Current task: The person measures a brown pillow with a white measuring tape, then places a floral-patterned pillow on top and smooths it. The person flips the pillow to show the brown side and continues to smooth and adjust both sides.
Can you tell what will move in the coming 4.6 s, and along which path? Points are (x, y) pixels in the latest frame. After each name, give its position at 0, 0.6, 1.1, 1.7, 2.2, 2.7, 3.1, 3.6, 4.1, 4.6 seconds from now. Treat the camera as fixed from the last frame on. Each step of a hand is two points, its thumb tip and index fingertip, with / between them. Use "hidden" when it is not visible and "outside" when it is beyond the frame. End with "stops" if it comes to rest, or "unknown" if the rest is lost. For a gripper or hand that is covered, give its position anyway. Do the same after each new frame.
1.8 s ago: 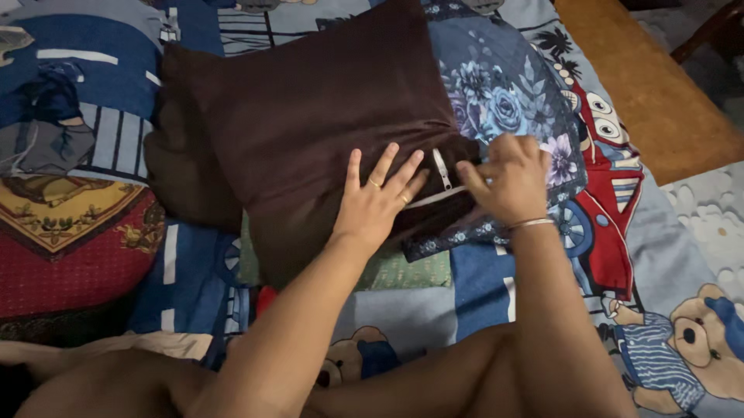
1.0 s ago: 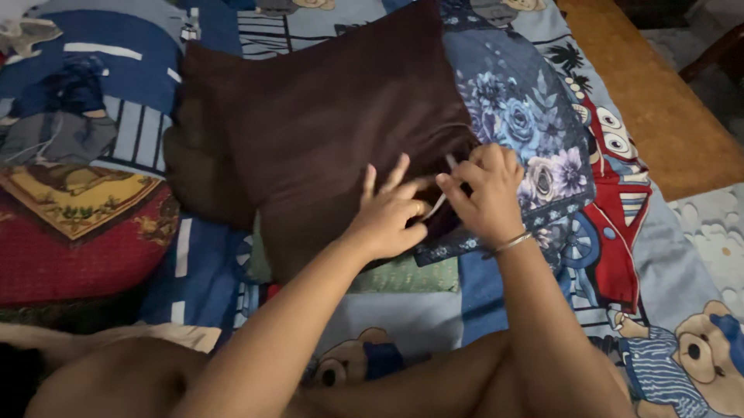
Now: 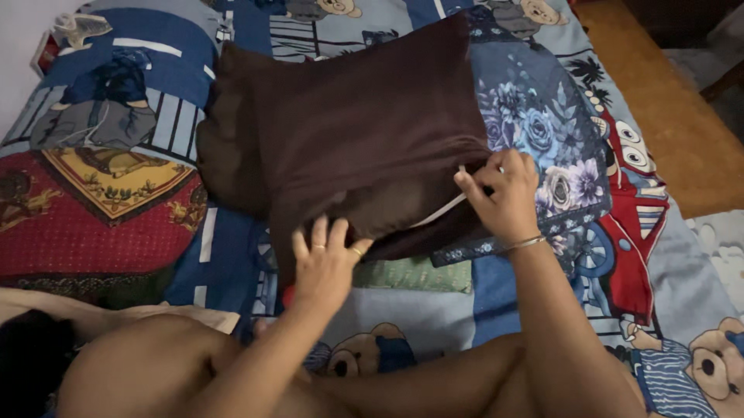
pillow with brown back and blue floral front: (372, 145) (403, 118) (387, 123) (365, 137) (355, 147) (359, 153) (371, 152) stops
left hand: (352, 253)/(368, 239) (404, 169)/(427, 138) (290, 220)/(330, 184) (343, 241)/(366, 208) (340, 249)/(340, 229) (335, 275)/(317, 258) (348, 268)/(327, 257) (355, 221)/(348, 198) (364, 238)/(369, 202) (343, 244)/(344, 232)
right hand: (457, 177)/(474, 184) (379, 222)/(394, 189) (368, 231)/(380, 225) (331, 246)/(349, 239) (436, 183)/(453, 177) (447, 209)/(465, 193) (438, 188)/(457, 181) (443, 188)/(461, 153) (417, 220)/(421, 181) (437, 200)/(448, 162)

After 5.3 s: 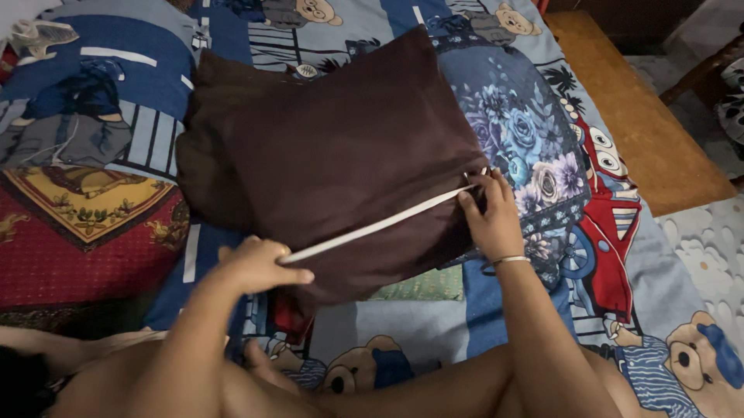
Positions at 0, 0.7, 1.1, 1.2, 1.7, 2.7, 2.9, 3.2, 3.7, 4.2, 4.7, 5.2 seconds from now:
left hand: (311, 281)/(288, 266) (288, 241)/(265, 241) (284, 226)/(268, 208) (305, 224)/(294, 210) (273, 239)/(242, 225) (250, 217)/(246, 217) (263, 217)/(250, 235) (300, 213)/(285, 214) (461, 214)/(453, 177) (471, 186)/(468, 178) (458, 188)/(449, 191) (480, 199)/(450, 183)
right hand: (462, 195)/(475, 176) (445, 209)/(468, 171) (461, 195)/(479, 170) (465, 189)/(472, 172) (460, 182)/(467, 176) (482, 175)/(483, 169) (486, 172)/(496, 156) (478, 176)/(493, 168) (473, 188)/(487, 181) (485, 184)/(491, 173) (469, 181)/(476, 183) (471, 180)/(466, 186)

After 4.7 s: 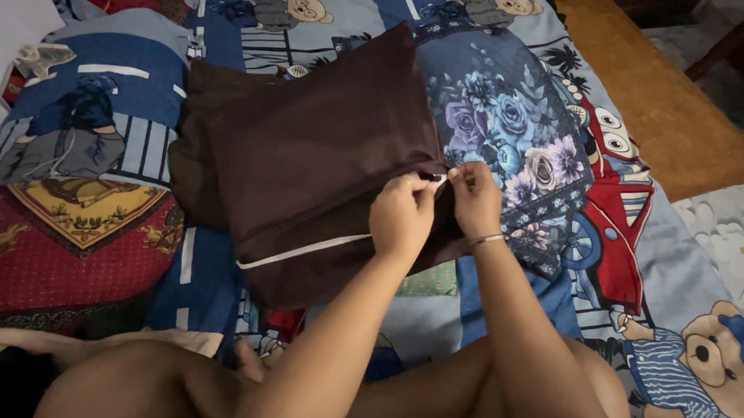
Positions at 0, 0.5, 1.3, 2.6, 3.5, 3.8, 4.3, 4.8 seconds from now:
pillow with brown back and blue floral front: (331, 167) (330, 169) (336, 169) (331, 174) (403, 141) stops
left hand: (433, 181)/(424, 185) (456, 192)/(426, 176) (443, 182)/(429, 187) (368, 214)/(370, 213) (442, 159)/(444, 160) (437, 171)/(438, 171) (404, 180)/(404, 180) (381, 193)/(375, 186)
right hand: (455, 172)/(463, 174) (452, 172)/(448, 178) (455, 168)/(459, 175) (413, 187)/(417, 187) (499, 149)/(525, 154) (467, 179)/(465, 165) (465, 176)/(471, 170) (426, 182)/(423, 168)

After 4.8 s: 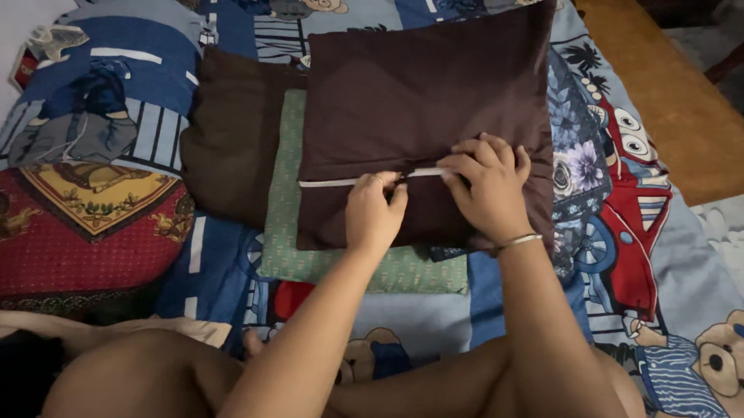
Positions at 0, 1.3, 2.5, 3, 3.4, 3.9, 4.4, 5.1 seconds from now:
left hand: (400, 183)/(393, 176) (413, 166)/(404, 170) (424, 185)/(415, 184) (409, 179)/(405, 179) (406, 164)/(407, 172) (425, 165)/(428, 151) (438, 173)/(433, 162) (433, 176)/(435, 158)
right hand: (447, 173)/(444, 159) (436, 165)/(441, 160) (429, 175)/(444, 176) (425, 185)/(433, 181) (435, 179)/(446, 184) (439, 184)/(453, 182) (451, 183)/(443, 166) (452, 179)/(451, 150)

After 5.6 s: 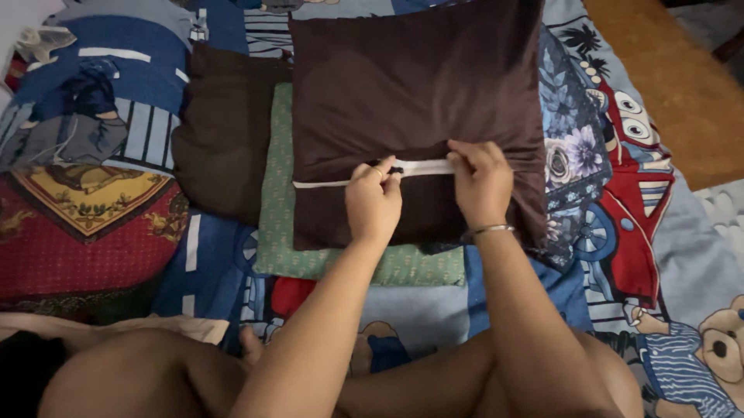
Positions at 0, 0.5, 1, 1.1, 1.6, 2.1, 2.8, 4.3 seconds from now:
pillow with brown back and blue floral front: (416, 129) (412, 128) (405, 126) (401, 125) (399, 129) (380, 129) (220, 205) (355, 203)
left hand: (393, 175)/(391, 157) (325, 180)/(316, 162) (278, 188)/(272, 177) (280, 189)/(270, 171) (326, 219)/(309, 173) (310, 189)/(305, 168) (81, 178)/(146, 149) (265, 202)/(243, 166)
right hand: (450, 155)/(451, 139) (448, 154)/(451, 140) (443, 157)/(447, 143) (449, 156)/(456, 135) (496, 166)/(526, 160) (441, 139)/(481, 86) (389, 257)/(379, 235) (456, 191)/(480, 168)

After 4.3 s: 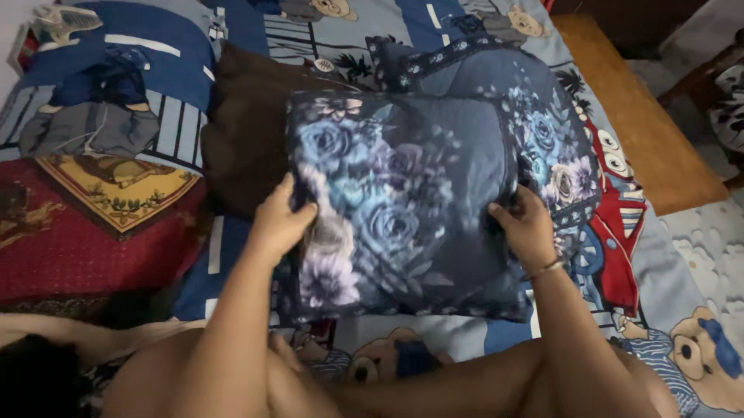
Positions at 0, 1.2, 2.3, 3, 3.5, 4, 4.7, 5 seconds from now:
left hand: (319, 201)/(293, 164) (391, 226)/(384, 184) (380, 224)/(356, 173) (391, 250)/(387, 211) (338, 197)/(300, 165) (367, 217)/(356, 182) (357, 169)/(351, 143) (326, 157)/(312, 133)
right hand: (492, 202)/(512, 182) (390, 232)/(397, 188) (436, 199)/(461, 162) (395, 241)/(398, 204) (433, 205)/(469, 171) (422, 210)/(440, 170) (384, 183)/(394, 145) (425, 151)/(458, 116)

